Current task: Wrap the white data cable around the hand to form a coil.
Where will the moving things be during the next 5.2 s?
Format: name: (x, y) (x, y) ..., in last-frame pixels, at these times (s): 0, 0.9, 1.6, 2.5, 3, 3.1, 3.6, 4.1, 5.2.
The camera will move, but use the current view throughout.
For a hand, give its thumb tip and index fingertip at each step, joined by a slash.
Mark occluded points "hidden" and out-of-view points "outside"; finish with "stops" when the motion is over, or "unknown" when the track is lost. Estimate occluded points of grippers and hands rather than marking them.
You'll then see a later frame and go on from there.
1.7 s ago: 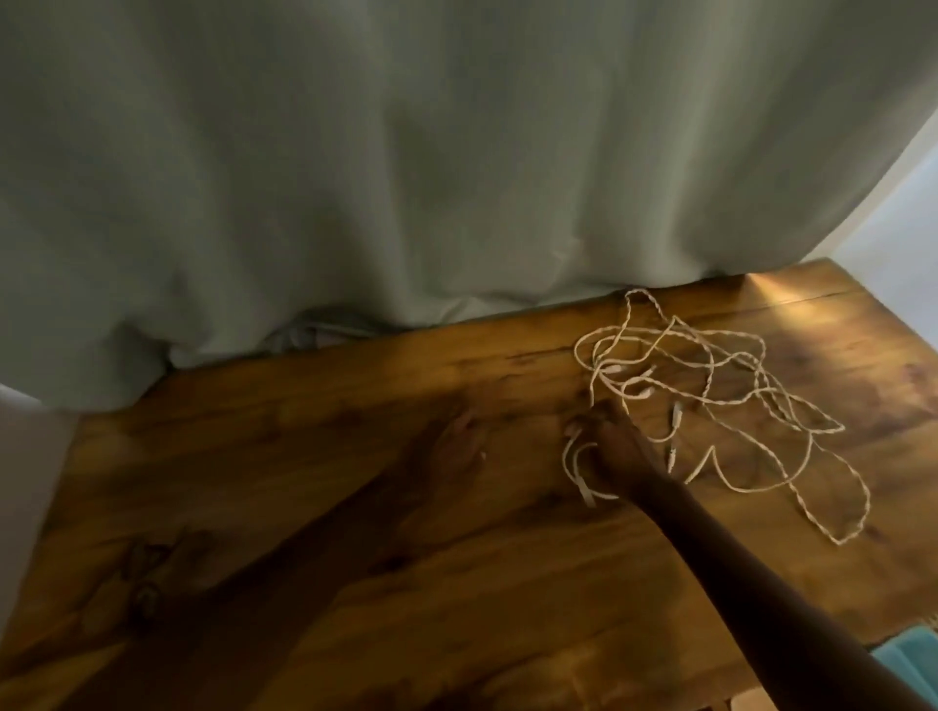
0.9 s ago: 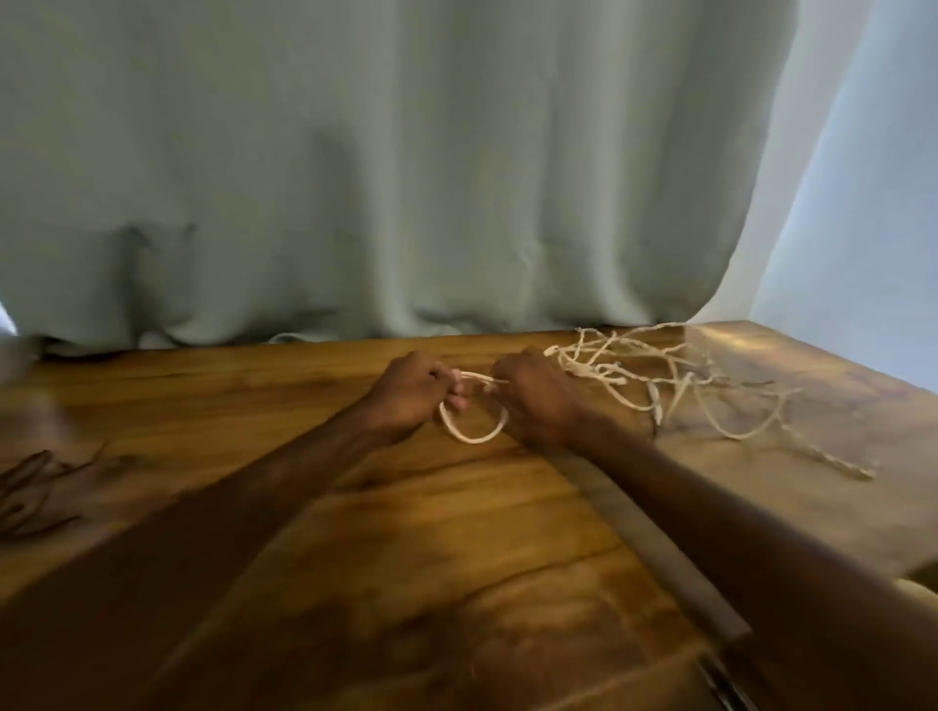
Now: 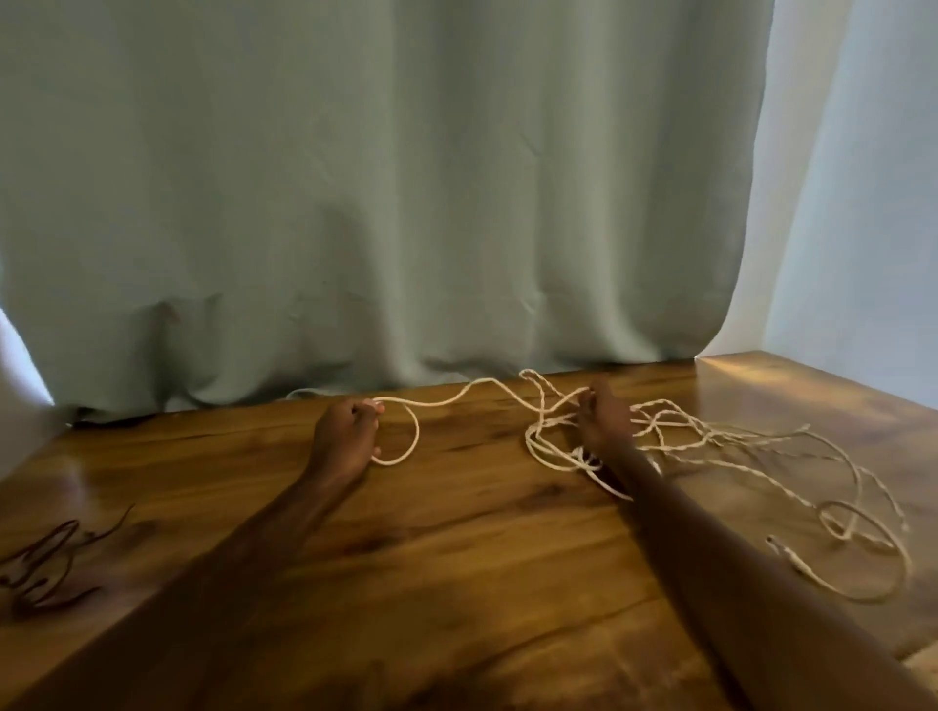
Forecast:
white data cable: (469, 387) (475, 385) (483, 347) (467, 355) (414, 368) (412, 373) (462, 421) (427, 418) (431, 475)
tangle of twisted white cables: (689, 447) (634, 401) (643, 408) (642, 409) (646, 407) (652, 405) (652, 408) (634, 410) (642, 412)
left hand: (363, 408)/(382, 412) (472, 392)/(454, 350) (500, 330)/(473, 360) (507, 404)/(504, 397) (425, 367)/(428, 389) (425, 378)/(432, 393) (518, 422)/(518, 423) (439, 382)/(458, 401) unknown
right hand: (588, 397)/(587, 402) (550, 393)/(527, 369) (559, 391)/(556, 383) (509, 392)/(509, 365) (516, 381)/(524, 396) (500, 388)/(497, 405) (515, 354)/(496, 349) (492, 435)/(492, 425) (474, 402)/(468, 413)

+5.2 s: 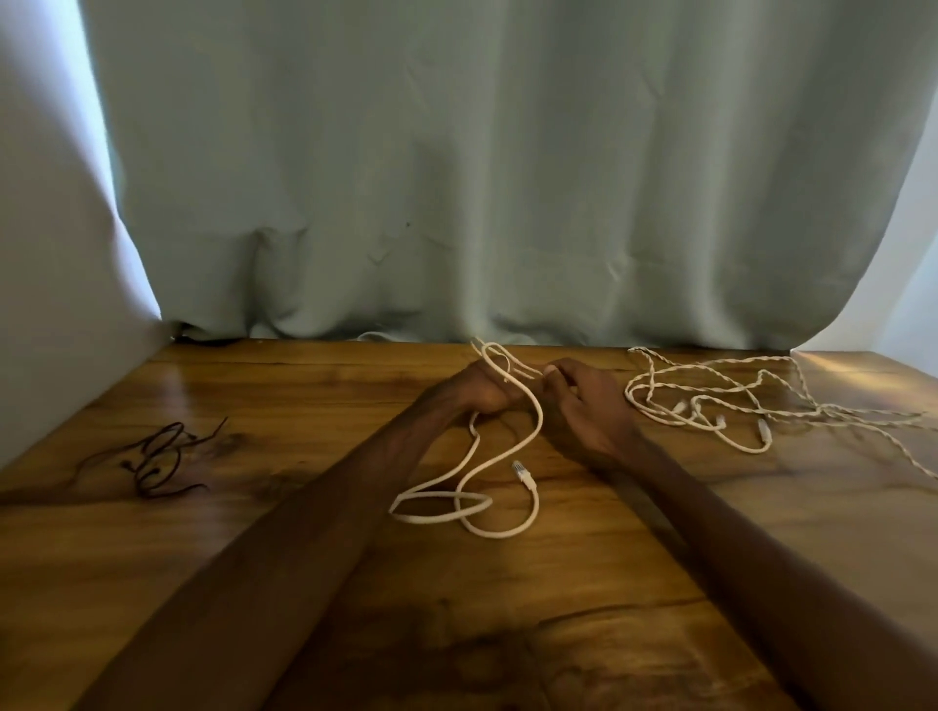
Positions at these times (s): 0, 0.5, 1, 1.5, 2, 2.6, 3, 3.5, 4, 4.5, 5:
white data cable: (498, 432) (484, 444) (464, 461) (499, 409) (503, 425) (498, 440) (488, 435) (471, 437) (478, 445) (442, 447) (456, 457)
right hand: (552, 365)/(543, 375) (563, 372)/(546, 367) (462, 458)/(436, 434) (473, 328)/(446, 383) (501, 376)/(480, 385) (483, 425)/(478, 418) (492, 416)/(487, 410) (474, 393)/(468, 413) (480, 400)/(458, 405) (461, 394)/(438, 396) (476, 394)/(459, 413)

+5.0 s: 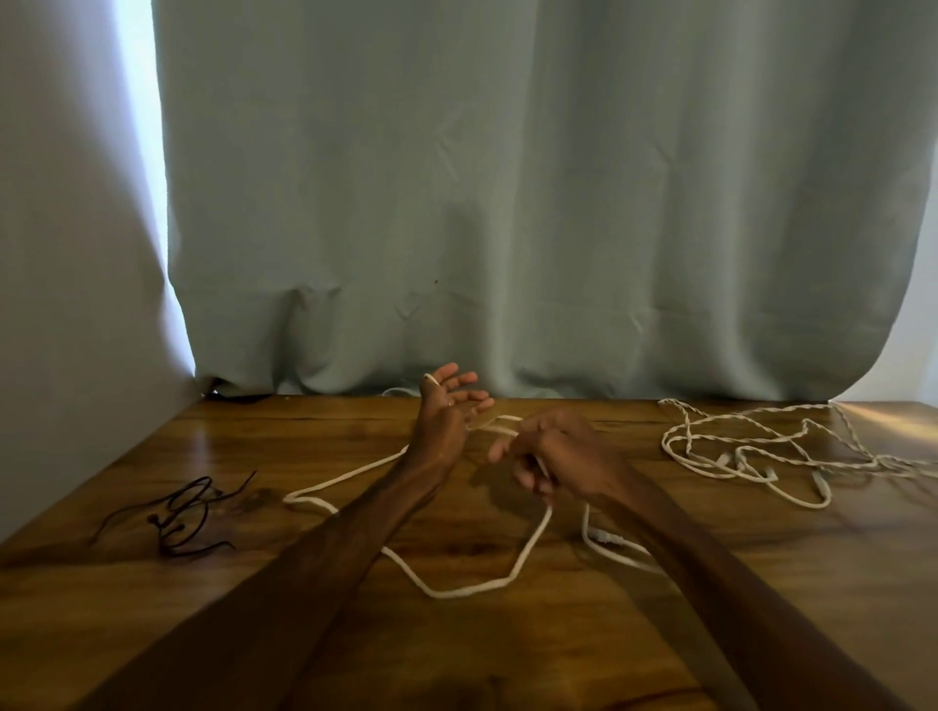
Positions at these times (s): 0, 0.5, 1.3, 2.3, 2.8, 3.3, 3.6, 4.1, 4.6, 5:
white data cable: (491, 513) (514, 512) (542, 499) (545, 503) (547, 540) (537, 506) (535, 492) (553, 489) (529, 491) (489, 499)
left hand: (469, 403)/(456, 371) (476, 417)/(479, 388) (522, 415)/(548, 422) (517, 396)/(533, 374) (479, 407)/(463, 372) (440, 414)/(457, 391) (475, 415)/(473, 432) (539, 408)/(523, 438) (504, 385)/(536, 372) (479, 389)/(491, 379)
right hand: (512, 442)/(495, 463) (535, 419)/(528, 437) (566, 382)/(552, 383) (509, 456)/(506, 460) (490, 467)/(491, 468) (512, 476)/(527, 477) (524, 427)/(528, 419) (559, 394)/(548, 384) (508, 469)/(501, 455) (471, 467)/(474, 464)

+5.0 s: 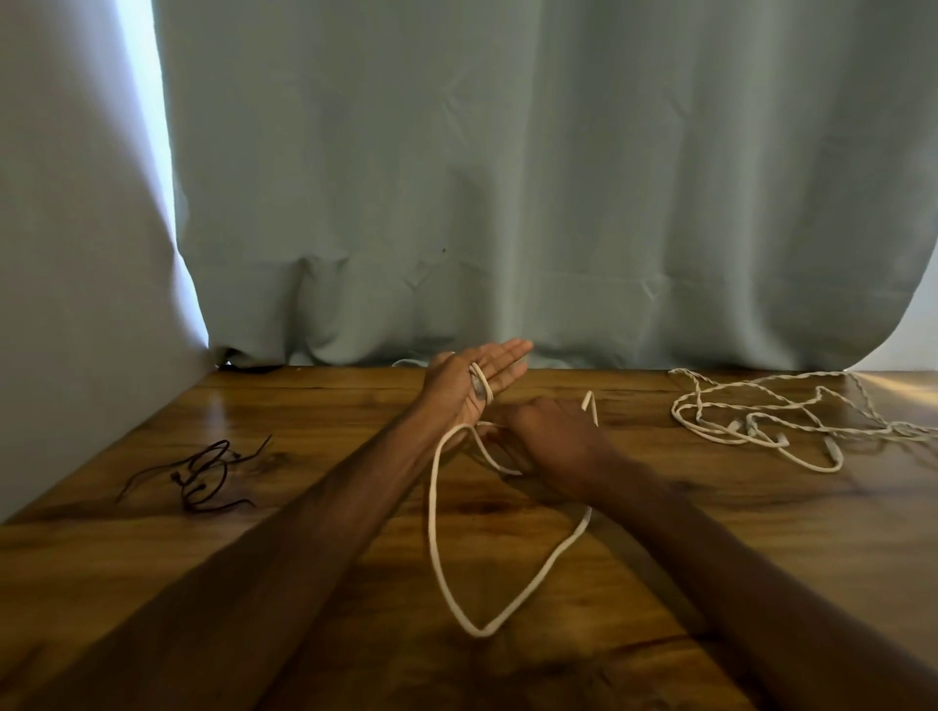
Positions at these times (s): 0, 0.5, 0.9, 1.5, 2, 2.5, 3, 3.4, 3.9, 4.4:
white data cable: (498, 462) (495, 457) (527, 428) (531, 442) (514, 430) (485, 438) (491, 450) (527, 440) (551, 447) (585, 488)
left hand: (489, 356)/(500, 345) (478, 358)/(484, 347) (501, 367)/(523, 380) (573, 353)/(573, 367) (539, 354)/(556, 347) (488, 344)/(498, 333) (497, 353)/(503, 343) (554, 349)/(569, 389) (598, 346)/(620, 362) (513, 347)/(512, 336)
right hand: (481, 430)/(483, 429) (509, 374)/(501, 407) (567, 344)/(540, 359) (575, 384)/(561, 400) (538, 431)/(538, 447) (535, 408)/(530, 416) (549, 428)/(541, 441) (571, 373)/(557, 385) (595, 368)/(580, 385) (528, 409)/(524, 434)

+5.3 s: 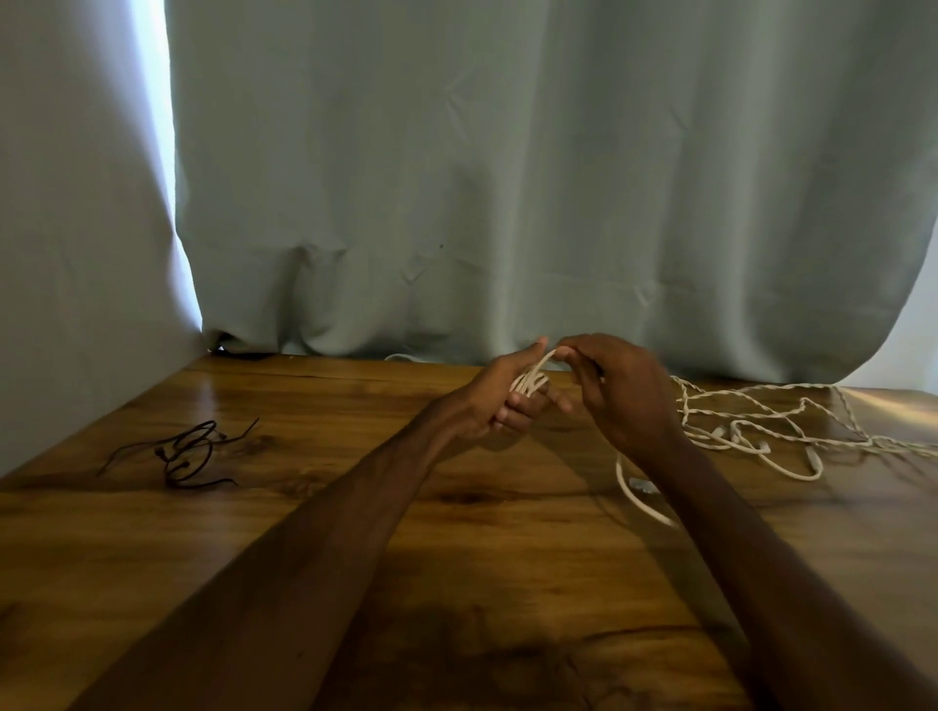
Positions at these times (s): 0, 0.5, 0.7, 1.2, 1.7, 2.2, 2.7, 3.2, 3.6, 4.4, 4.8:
white data cable: (539, 384) (532, 407) (518, 388) (488, 369) (423, 379) (519, 379) (546, 393) (487, 380) (498, 379) (518, 420) (530, 431)
left hand: (544, 337)/(560, 409) (554, 366)/(570, 376) (537, 354)/(562, 341) (495, 340)/(513, 333) (424, 347)/(436, 348) (539, 347)/(569, 406) (566, 343)/(550, 365) (491, 348)/(492, 359) (517, 355)/(518, 383) (537, 342)/(539, 414) (543, 332)/(571, 405)
right hand: (567, 347)/(558, 349) (552, 382)/(542, 400) (529, 428)/(520, 434) (511, 422)/(508, 447) (509, 384)/(516, 421) (620, 317)/(604, 329) (572, 398)/(555, 417) (488, 418)/(489, 419) (504, 396)/(510, 386) (538, 372)/(527, 380) (555, 359)/(539, 370)

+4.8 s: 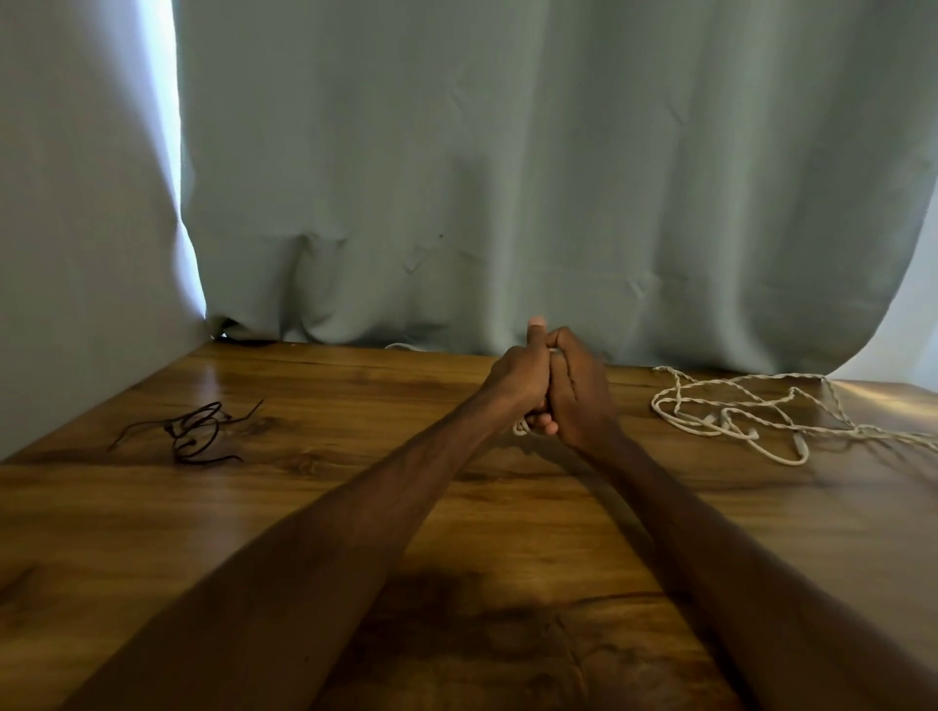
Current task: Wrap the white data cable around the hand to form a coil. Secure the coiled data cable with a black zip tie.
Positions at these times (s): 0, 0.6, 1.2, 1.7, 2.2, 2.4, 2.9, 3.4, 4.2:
white data cable: (526, 413) (555, 399) (450, 374) (212, 325) (222, 347) (231, 357) (328, 371) (393, 367) (413, 376)
black zip tie: (193, 450) (193, 450) (193, 450) (193, 450) (223, 432) (251, 418) (349, 387) (390, 378) (402, 362)
left hand: (540, 318)/(566, 390) (565, 345)/(563, 399) (449, 321)/(451, 375) (179, 283)/(183, 323) (198, 304)/(201, 342) (211, 314)/(214, 343) (312, 370)/(321, 363) (378, 326)/(391, 357) (397, 368)/(394, 361)
right hand: (551, 343)/(536, 355) (583, 344)/(572, 368) (499, 339)/(486, 342) (173, 470)/(174, 454) (234, 431)/(221, 443) (259, 424)/(244, 435) (369, 380)/(355, 379) (391, 387)/(396, 373) (401, 367)/(408, 352)

